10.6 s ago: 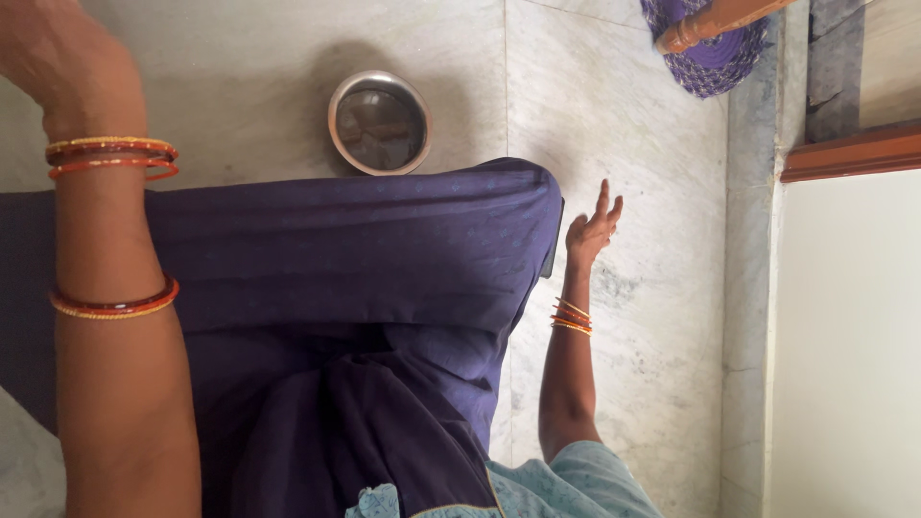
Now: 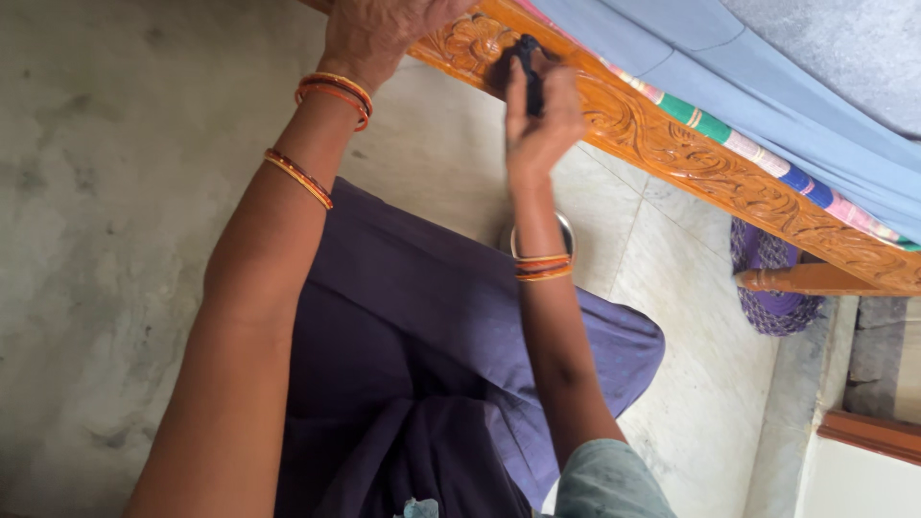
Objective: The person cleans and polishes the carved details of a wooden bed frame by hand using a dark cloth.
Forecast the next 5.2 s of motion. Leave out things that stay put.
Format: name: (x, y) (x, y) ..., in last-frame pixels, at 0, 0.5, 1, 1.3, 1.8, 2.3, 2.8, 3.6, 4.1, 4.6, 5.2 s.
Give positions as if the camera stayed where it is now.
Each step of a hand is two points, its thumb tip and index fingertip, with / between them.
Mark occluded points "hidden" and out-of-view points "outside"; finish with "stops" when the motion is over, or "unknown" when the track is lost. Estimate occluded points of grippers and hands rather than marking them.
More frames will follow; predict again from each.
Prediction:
dark cleaning cloth: (530, 72) (491, 51) (509, 63) (459, 55) (460, 62) (444, 78) (506, 54) (469, 77) (486, 68) (511, 76) (505, 92)
right hand: (524, 60)/(537, 58) (488, 40)/(499, 34) (504, 47)/(514, 38) (455, 33)/(469, 32) (450, 39)/(467, 38) (434, 56)/(437, 49) (506, 37)/(516, 39) (456, 69)/(481, 46) (489, 78)/(486, 36) (513, 72)/(511, 44) (501, 88)/(509, 72)

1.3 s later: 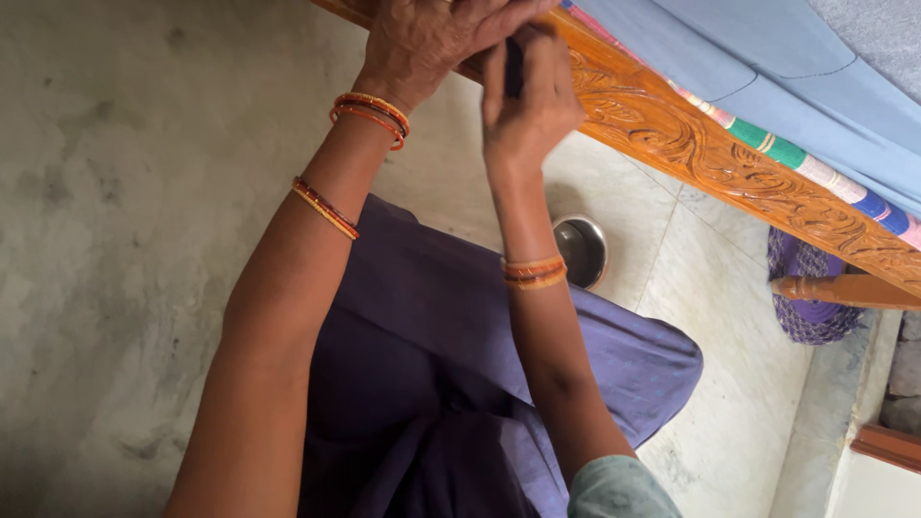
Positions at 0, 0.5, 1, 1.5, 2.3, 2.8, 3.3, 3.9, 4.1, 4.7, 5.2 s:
dark cleaning cloth: (514, 65) (514, 72) (495, 89) (568, 68) (524, 89) (543, 81) (571, 91) (561, 106) (539, 115) (538, 121) (568, 101)
left hand: (482, 9)/outside (484, 8)/outside (498, 10)/outside (512, 33)/(551, 5) (509, 40)/(544, 13) (515, 36)/(548, 10) (512, 29)/(546, 6) (503, 31)/(539, 14) (503, 32)/(537, 16) (507, 33)/(538, 22) (503, 26)/(533, 16)
right hand: (512, 41)/(527, 40) (505, 46)/(524, 46) (486, 64)/(491, 57) (569, 48)/(582, 53) (509, 79)/(541, 57) (544, 90)/(548, 47) (572, 85)/(575, 57) (555, 99)/(568, 85) (541, 118)/(549, 99) (529, 135)/(534, 122) (549, 125)/(558, 113)

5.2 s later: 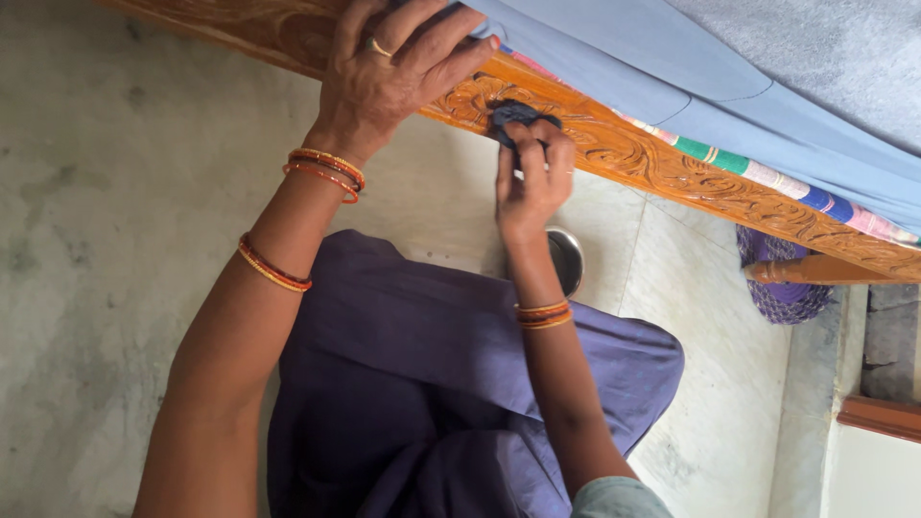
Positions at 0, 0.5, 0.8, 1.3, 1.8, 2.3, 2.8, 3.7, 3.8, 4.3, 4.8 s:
dark cleaning cloth: (518, 122) (438, 131) (488, 138) (508, 150) (483, 139) (493, 140) (525, 139) (538, 156) (532, 154) (515, 136) (513, 148)
left hand: (443, 61)/(469, 49) (449, 66)/(478, 46) (448, 69)/(476, 52) (448, 63)/(473, 55) (445, 69)/(475, 59) (439, 63)/(467, 49) (443, 69)/(472, 56) (444, 73)/(475, 57) (447, 72)/(476, 57) (451, 66)/(475, 55) (461, 73)/(484, 51)
right hand: (504, 147)/(509, 134) (435, 151)/(436, 129) (488, 150)/(493, 154) (502, 165)/(504, 148) (475, 149)/(481, 137) (497, 144)/(503, 135) (526, 130)/(538, 122) (540, 134)/(551, 143) (534, 134)/(545, 140) (515, 104)/(526, 122) (525, 112)/(527, 133)

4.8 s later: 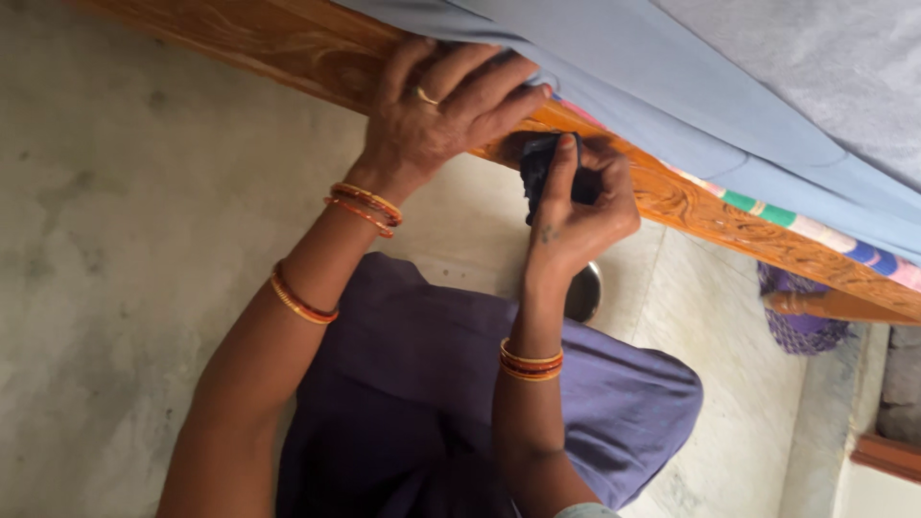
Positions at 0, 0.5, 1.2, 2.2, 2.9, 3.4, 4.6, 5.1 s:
dark cleaning cloth: (555, 173) (531, 167) (524, 155) (535, 172) (558, 185) (541, 190) (513, 199) (533, 173)
left hand: (510, 94)/(539, 75) (507, 97)/(533, 77) (504, 88)/(530, 63) (492, 101)/(533, 81) (430, 196)/(488, 178) (487, 204)/(526, 169) (452, 185)/(450, 131) (400, 186)/(396, 126)
right hand: (572, 138)/(572, 159) (537, 129)/(543, 147) (507, 170)/(523, 159) (523, 184)/(521, 171) (560, 193)/(560, 176) (535, 196)/(552, 190) (519, 181)/(528, 179) (517, 180)/(522, 174)

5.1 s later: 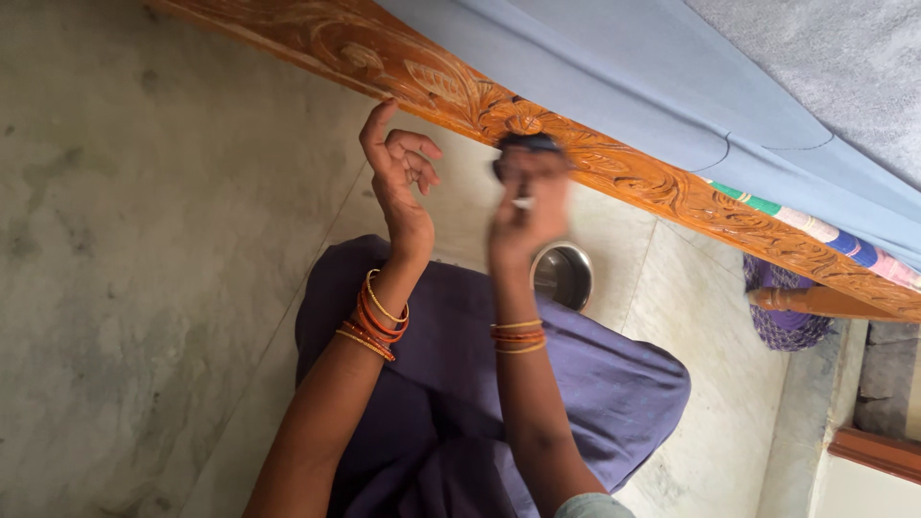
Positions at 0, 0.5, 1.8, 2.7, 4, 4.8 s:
dark cleaning cloth: (525, 154) (555, 144) (432, 61) (474, 111) (510, 120) (444, 92)
left hand: (396, 160)/(393, 103) (397, 153)/(402, 107) (379, 143)/(382, 108) (444, 106)/(456, 57) (383, 150)/(400, 89) (370, 149)/(416, 99)
right hand: (510, 161)/(515, 154) (554, 153)/(558, 141) (429, 94)/(428, 69) (488, 119)/(486, 71) (521, 111)/(529, 86) (457, 86)/(458, 56)

